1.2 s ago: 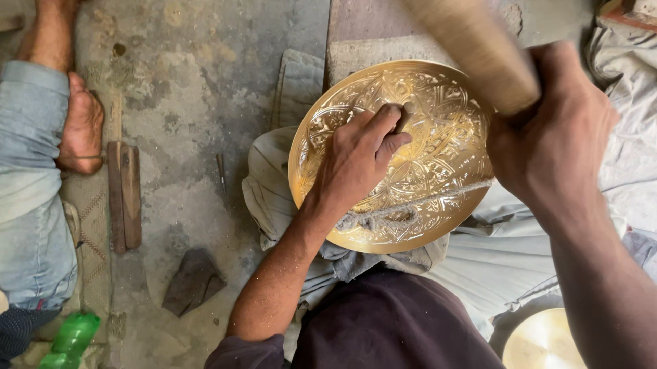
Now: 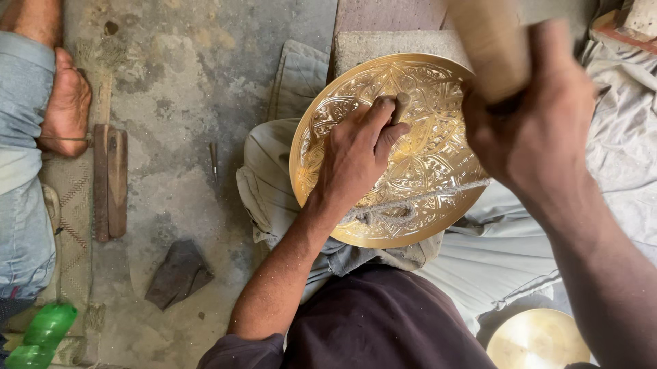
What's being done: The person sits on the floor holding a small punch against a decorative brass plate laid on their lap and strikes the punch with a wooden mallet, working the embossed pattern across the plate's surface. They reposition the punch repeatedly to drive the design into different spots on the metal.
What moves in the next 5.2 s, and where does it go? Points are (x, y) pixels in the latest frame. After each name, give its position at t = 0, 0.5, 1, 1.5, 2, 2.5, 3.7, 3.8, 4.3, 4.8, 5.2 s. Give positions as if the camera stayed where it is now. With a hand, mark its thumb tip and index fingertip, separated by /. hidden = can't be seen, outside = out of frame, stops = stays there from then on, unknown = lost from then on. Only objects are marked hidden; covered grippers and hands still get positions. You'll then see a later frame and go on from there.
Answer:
long wooden mallet stick: (503, 67) (501, 65) (468, 79) (468, 93) (460, 94) (465, 105) (438, 89) (487, 93) (477, 100) (467, 103) (437, 89)
small metal punch: (400, 105) (396, 109) (390, 114) (387, 118) (383, 120) (382, 128) (373, 125) (377, 134) (375, 139) (371, 139) (365, 129)
left hand: (407, 127)/(395, 105) (406, 130)/(391, 113) (406, 132)/(388, 121) (402, 136)/(385, 123) (402, 138)/(385, 126) (400, 139)/(382, 136) (395, 139)/(378, 142) (394, 141)/(379, 145) (393, 139)/(381, 134) (390, 141)/(379, 136) (388, 137)/(376, 141)
right hand: (478, 82)/(503, 69) (529, 103)/(521, 64) (511, 92)/(507, 73) (497, 95)/(495, 74) (495, 107)/(491, 86) (486, 107)/(486, 87) (478, 101)/(475, 73) (482, 91)/(475, 74) (460, 94)/(461, 79) (465, 88)/(466, 81) (464, 80)/(466, 66)

